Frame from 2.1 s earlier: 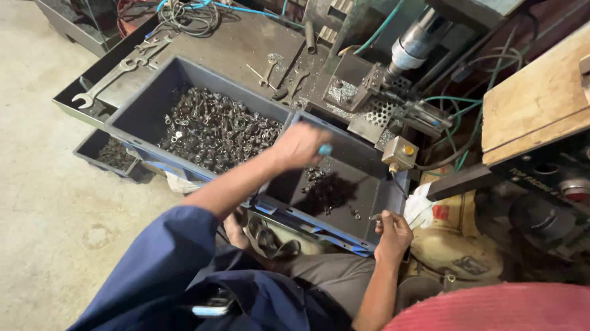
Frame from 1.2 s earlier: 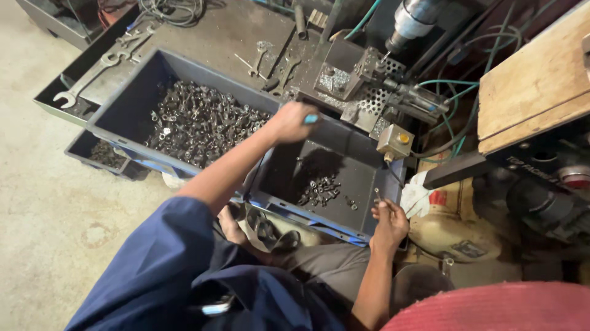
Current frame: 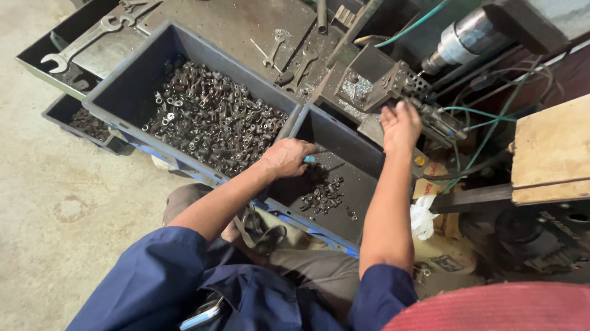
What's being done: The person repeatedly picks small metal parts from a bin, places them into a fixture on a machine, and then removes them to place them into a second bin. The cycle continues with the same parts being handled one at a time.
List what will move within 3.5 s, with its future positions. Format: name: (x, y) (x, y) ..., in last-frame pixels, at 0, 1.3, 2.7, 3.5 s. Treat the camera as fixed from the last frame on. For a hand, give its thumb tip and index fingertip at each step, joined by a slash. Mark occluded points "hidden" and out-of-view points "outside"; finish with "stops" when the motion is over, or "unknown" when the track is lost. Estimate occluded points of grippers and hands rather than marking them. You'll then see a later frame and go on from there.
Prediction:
blue-handled screwdriver: (314, 157) (273, 145) (244, 126) (297, 172)
left hand: (303, 165)/(316, 152) (281, 148)/(283, 135) (254, 156)/(253, 149) (339, 226)/(326, 197)
right hand: (402, 101)/(405, 94) (377, 245)/(423, 247) (351, 240)/(363, 227) (325, 234)/(329, 223)

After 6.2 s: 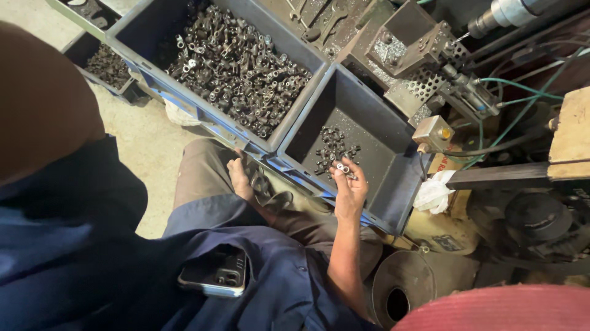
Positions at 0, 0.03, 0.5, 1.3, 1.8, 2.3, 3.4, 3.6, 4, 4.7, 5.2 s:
blue-handled screwdriver: hidden hidden hidden (321, 151) (443, 63) (396, 69) (323, 120) (323, 119) (325, 117) (252, 58) (253, 72)
small metal eye-end part: (345, 170) (345, 170) (347, 168) (378, 181) (370, 174) (362, 171) (425, 58) hidden hidden hidden hidden
right hand: (339, 171)/(344, 160) (339, 171)/(343, 160) (343, 169)/(344, 158) (369, 180)/(375, 173) (366, 177)/(374, 171) (366, 178)/(367, 175) (436, 50)/(439, 49) (419, 81)/(429, 71) (422, 128)/(439, 117) (366, 177)/(371, 173) (367, 179)/(373, 175)

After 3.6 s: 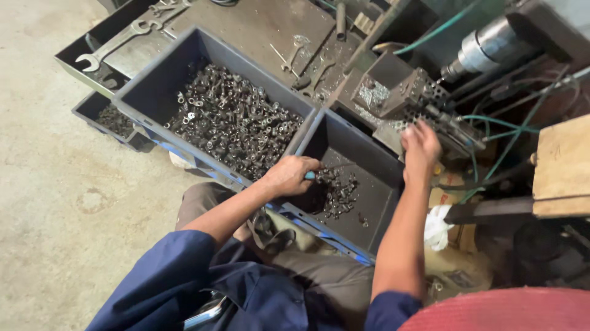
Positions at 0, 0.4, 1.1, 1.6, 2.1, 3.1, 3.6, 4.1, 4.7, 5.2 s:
blue-handled screwdriver: (320, 172) (322, 170) (250, 116) (251, 128) hidden hidden hidden (258, 148) (337, 221) (394, 132)
small metal eye-end part: hidden hidden hidden hidden hidden hidden hidden hidden (353, 220) (386, 230)
left hand: (309, 179)/(320, 168) (316, 180)/(323, 167) (242, 136)/(242, 135) (241, 148)/(238, 148) (236, 157)/(236, 156) (230, 153)/(225, 152) (234, 163)/(230, 161) (255, 157)/(254, 150) (342, 225)/(346, 215) (386, 134)/(387, 126)
right hand: (411, 129)/(420, 119) (420, 174)/(435, 163) (368, 227)/(373, 222) (369, 229)/(375, 224) (368, 229)/(374, 223) (368, 229)/(374, 223) (376, 231)/(395, 222) (345, 227)/(355, 214) (350, 219)/(351, 216) (383, 234)/(389, 228)

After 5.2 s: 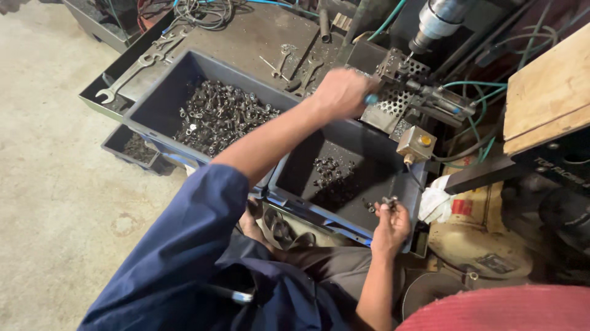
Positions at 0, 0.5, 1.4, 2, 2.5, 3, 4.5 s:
blue-handled screwdriver: (371, 97) (348, 118) (314, 149) (314, 144) (313, 149) (313, 150) hidden
small metal eye-end part: (388, 202) (375, 194) (391, 93) hidden hidden hidden hidden
left hand: (364, 101)/(364, 93) (394, 75)/(393, 75) (306, 154)/(312, 147) (307, 151)/(312, 144) (307, 155)/(312, 147) (307, 156)/(310, 148) (229, 138)/(228, 136)
right hand: (385, 206)/(391, 200) (379, 203)/(383, 197) (398, 89)/(401, 89) (392, 82)/(400, 75) (407, 142)/(421, 129) (369, 167)/(396, 149) (378, 210)/(380, 197)

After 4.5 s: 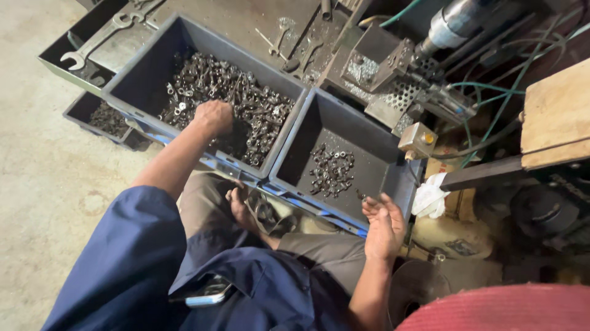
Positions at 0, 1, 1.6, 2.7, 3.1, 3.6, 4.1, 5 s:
blue-handled screwdriver: hidden (320, 138) (317, 148) (390, 83) (416, 76) (319, 140) stops
small metal eye-end part: hidden (330, 179) (382, 189) (408, 199) (407, 197) (403, 181) (404, 87) hidden
left hand: (226, 122)/(224, 120) (323, 172)/(320, 165) (305, 177)/(309, 169) (379, 87)/(385, 80) (402, 74)/(401, 73) (315, 142)/(322, 134) stops
right hand: (382, 208)/(383, 194) (318, 181)/(326, 166) (377, 193)/(384, 185) (407, 205)/(412, 204) (406, 205)/(410, 204) (409, 186)/(410, 184) (413, 83)/(414, 84) (426, 129)/(436, 123)

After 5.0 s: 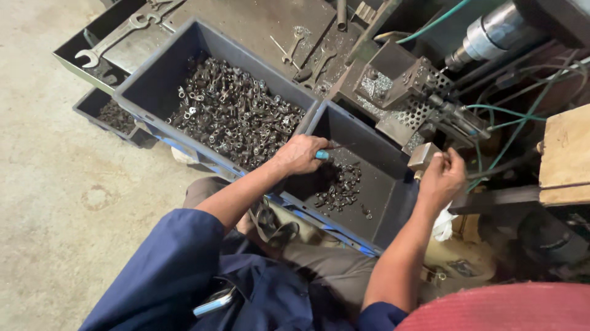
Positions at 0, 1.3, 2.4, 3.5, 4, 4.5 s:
blue-handled screwdriver: (328, 152) (275, 113) hidden (280, 129) (342, 182) (342, 163)
small metal eye-end part: hidden hidden hidden hidden (344, 207) (407, 227)
left hand: (320, 158)/(329, 148) (264, 131)/(264, 130) (258, 146)/(255, 146) (288, 159)/(284, 154) (326, 209)/(334, 197) (339, 167)/(350, 154)
right hand: (436, 152)/(447, 145) (364, 213)/(401, 206) (366, 214)/(387, 205) (340, 211)/(347, 193) (342, 213)/(348, 200) (398, 224)/(410, 220)

